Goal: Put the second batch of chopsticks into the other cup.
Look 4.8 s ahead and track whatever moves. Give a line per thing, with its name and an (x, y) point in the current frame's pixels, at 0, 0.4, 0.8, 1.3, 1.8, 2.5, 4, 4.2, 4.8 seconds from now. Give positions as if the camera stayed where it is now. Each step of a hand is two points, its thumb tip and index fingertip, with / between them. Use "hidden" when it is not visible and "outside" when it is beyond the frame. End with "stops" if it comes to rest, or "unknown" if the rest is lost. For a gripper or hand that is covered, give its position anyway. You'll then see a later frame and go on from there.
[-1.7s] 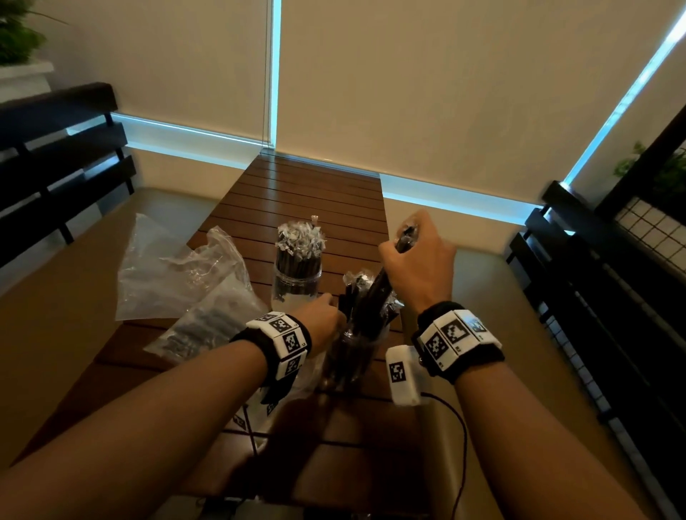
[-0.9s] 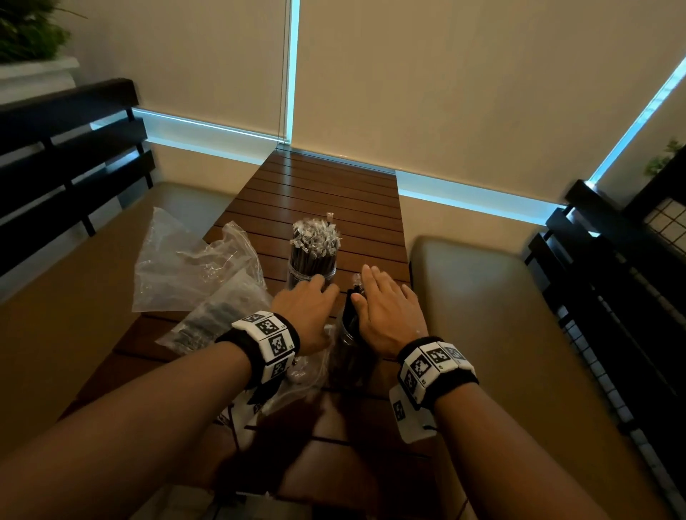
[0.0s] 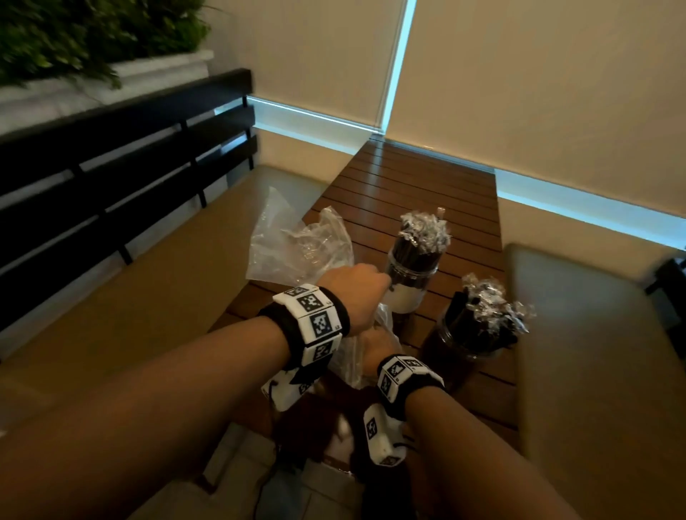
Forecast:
bundle of wrapped black chopsticks: hidden hidden hidden (464, 296) (448, 219) (477, 271) (551, 290) (541, 294) (478, 319)
clear plastic bag: (345, 343) (340, 342) (350, 336) (383, 327) (428, 334) stops
left hand: (372, 308)/(378, 294) (365, 308)/(372, 299) (373, 293)/(374, 288) (393, 291)/(395, 289) (517, 234)/(492, 264) (482, 288)/(472, 272) (436, 331)/(460, 318) (436, 337)/(452, 333) (456, 335)/(457, 325)
right hand: (346, 340)/(351, 320) (347, 358)/(352, 350) (380, 340)/(379, 338) (509, 315)/(522, 320) (450, 296)/(460, 267) (522, 200)/(491, 230) (583, 252)/(589, 251) (574, 257)/(570, 260) (474, 299)/(525, 263)

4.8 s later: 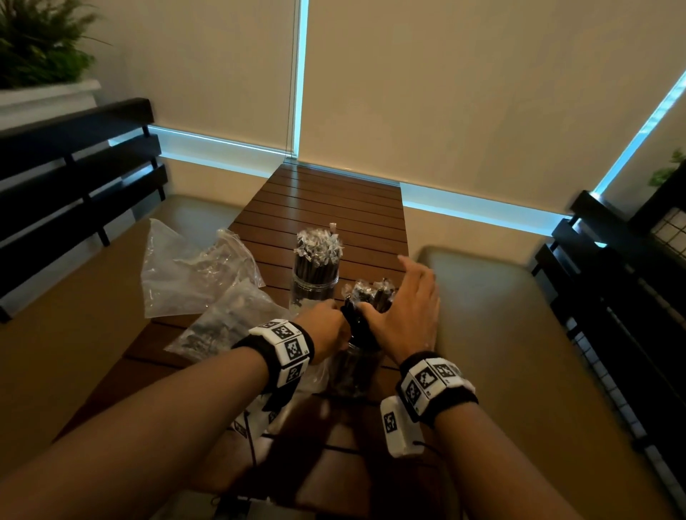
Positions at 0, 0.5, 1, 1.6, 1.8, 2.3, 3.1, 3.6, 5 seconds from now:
bundle of wrapped black chopsticks: hidden hidden hidden hidden hidden hidden (325, 246) (326, 264) (400, 287)
clear plastic bag: (247, 327) (247, 327) (249, 344) (197, 349) (178, 345) (207, 344) (240, 351) stops
left hand: (349, 338)/(351, 328) (350, 340)/(349, 334) (304, 340)/(290, 306) (263, 321)/(265, 316) (256, 324)/(258, 321) (251, 313)/(253, 316) (362, 267)/(359, 275) (339, 275)/(329, 269) (335, 352)/(348, 343)
right hand: (359, 302)/(395, 264) (355, 296)/(359, 270) (326, 316)/(342, 279) (252, 364)/(264, 338) (259, 376)/(266, 361) (275, 349)/(276, 342) (338, 302)/(342, 288) (409, 198)/(404, 217) (412, 256)/(411, 260)

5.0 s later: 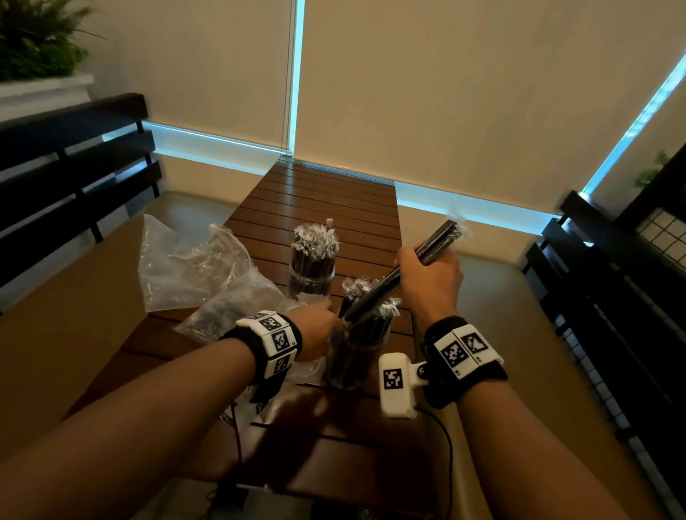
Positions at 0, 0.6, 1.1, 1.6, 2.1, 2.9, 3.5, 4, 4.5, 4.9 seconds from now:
bundle of wrapped black chopsticks: (394, 279) (364, 309) hidden hidden hidden hidden hidden hidden hidden hidden
bundle of wrapped black chopsticks: hidden hidden hidden hidden hidden hidden (296, 312) (315, 230) (326, 240) (345, 268)
clear plastic bag: (252, 319) (252, 319) (252, 319) (252, 319) (232, 325) (185, 322) (252, 327) (264, 315) stops
left hand: (331, 343)/(343, 335) (334, 335)/(341, 339) (336, 334)/(336, 341) (336, 331)/(333, 335) (278, 322)/(273, 311) (246, 318)/(252, 315) (273, 301)/(280, 300) (325, 294)/(329, 265) (347, 250)/(332, 256) (359, 278)/(350, 262)
right hand: (407, 249)/(405, 253) (347, 299)/(365, 297) (342, 272)/(342, 259) (341, 298)/(344, 275) (291, 319)/(298, 318) (241, 364)/(251, 346) (321, 326)/(327, 315) (349, 272)/(351, 270) (328, 281)/(333, 286) (384, 205)/(355, 233)

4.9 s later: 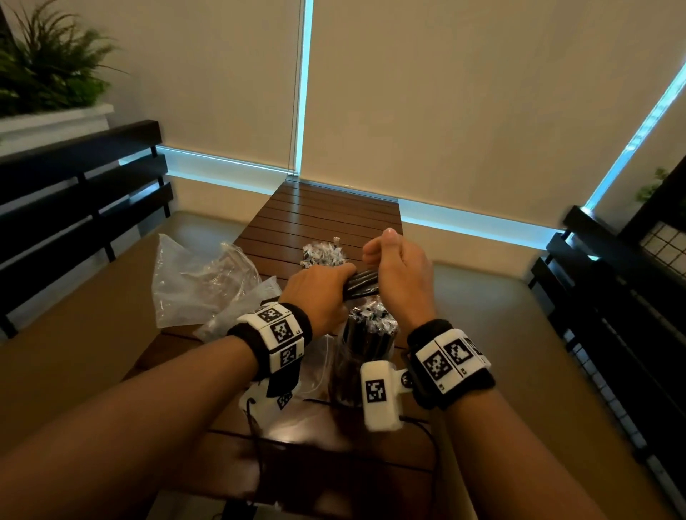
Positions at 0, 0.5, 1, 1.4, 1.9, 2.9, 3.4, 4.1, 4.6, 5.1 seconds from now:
bundle of wrapped black chopsticks: (354, 285) (353, 271) (347, 267) (351, 289) (361, 292) hidden hidden hidden hidden hidden
clear plastic bag: (268, 338) (268, 338) (268, 338) (268, 338) (268, 338) (268, 338) (268, 338) (270, 337) (241, 356) (222, 345)
left hand: (367, 294)/(358, 279) (366, 280)/(366, 281) (380, 265)/(356, 275) (383, 292)/(363, 299) (392, 289)/(370, 260) (386, 321)/(374, 287) (374, 307)/(371, 283) (289, 337)/(290, 315) (274, 334)/(286, 314) (258, 324)/(271, 310)
right hand: (390, 225)/(363, 252) (372, 244)/(378, 245) (340, 350)/(382, 301) (342, 342)/(381, 304) (345, 340)/(378, 308) (345, 348)/(378, 302) (346, 340)/(365, 288) (333, 316)/(346, 289) (245, 383)/(256, 368) (238, 387)/(256, 372)

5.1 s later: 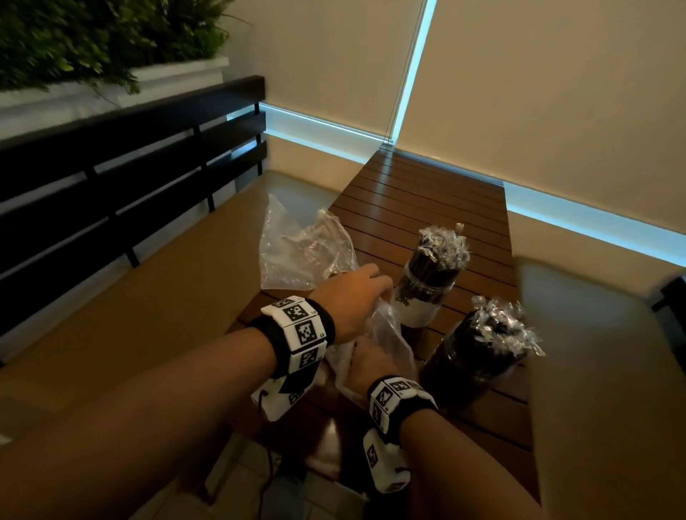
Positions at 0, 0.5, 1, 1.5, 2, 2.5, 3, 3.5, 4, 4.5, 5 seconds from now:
bundle of wrapped black chopsticks: hidden (443, 331) (452, 257) (447, 245) (466, 256) (472, 267) (476, 287) (496, 300) (507, 314) (494, 336) hidden
clear plastic bag: (359, 338) (380, 346) (404, 331) stops
left hand: (373, 310)/(389, 298) (390, 311)/(396, 305) (456, 314)/(460, 295) (493, 248)/(475, 267) (512, 250)/(487, 266) (509, 265)/(490, 278) (513, 290)/(494, 299) (537, 318)/(511, 296) (543, 274)/(564, 247) (519, 305)/(522, 283) (514, 300)/(507, 280)
right hand: (334, 366)/(349, 352) (474, 355)/(485, 345) (464, 321)/(475, 306) (428, 316)/(467, 281) (445, 343)/(518, 296) (449, 336)/(502, 307) (455, 333)/(506, 305) (457, 336)/(503, 312) (452, 337)/(504, 311) (456, 342)/(507, 309) (458, 342)/(511, 301)

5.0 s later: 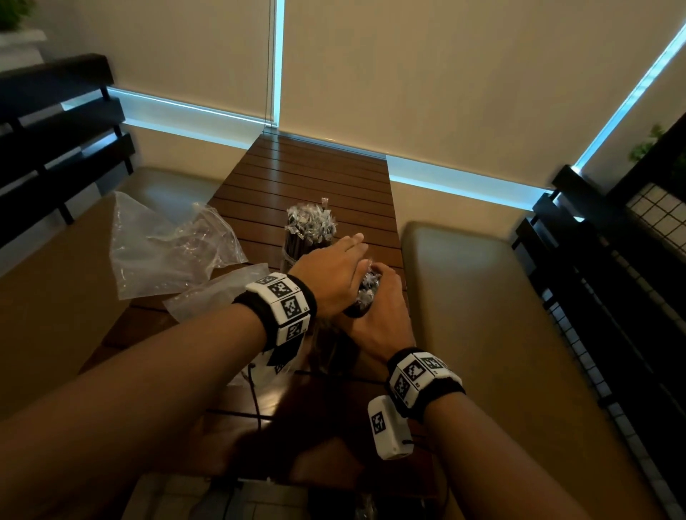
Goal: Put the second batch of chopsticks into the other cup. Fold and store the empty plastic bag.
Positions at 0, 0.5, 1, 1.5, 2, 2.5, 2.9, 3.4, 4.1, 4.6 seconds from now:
clear plastic bag: (234, 303) (234, 303) (234, 303) (234, 303) (235, 322) (209, 339) (205, 356) (204, 353) (188, 289) (180, 353)
left hand: (367, 261)/(365, 244) (379, 293)/(357, 254) (361, 274)/(348, 258) (298, 281)/(295, 281) (271, 317)/(271, 303) (245, 294)/(253, 284) (239, 326)/(230, 322) (211, 347)/(203, 327) (174, 247)/(169, 239) (202, 371)/(212, 360)
right hand: (326, 311)/(370, 262) (331, 305)/(359, 252) (325, 303)/(342, 250) (314, 280)/(332, 256) (334, 275)/(348, 267) (257, 309)/(256, 271) (280, 377)/(277, 364) (236, 405)/(239, 357) (222, 346)/(225, 304) (248, 372)/(240, 366)

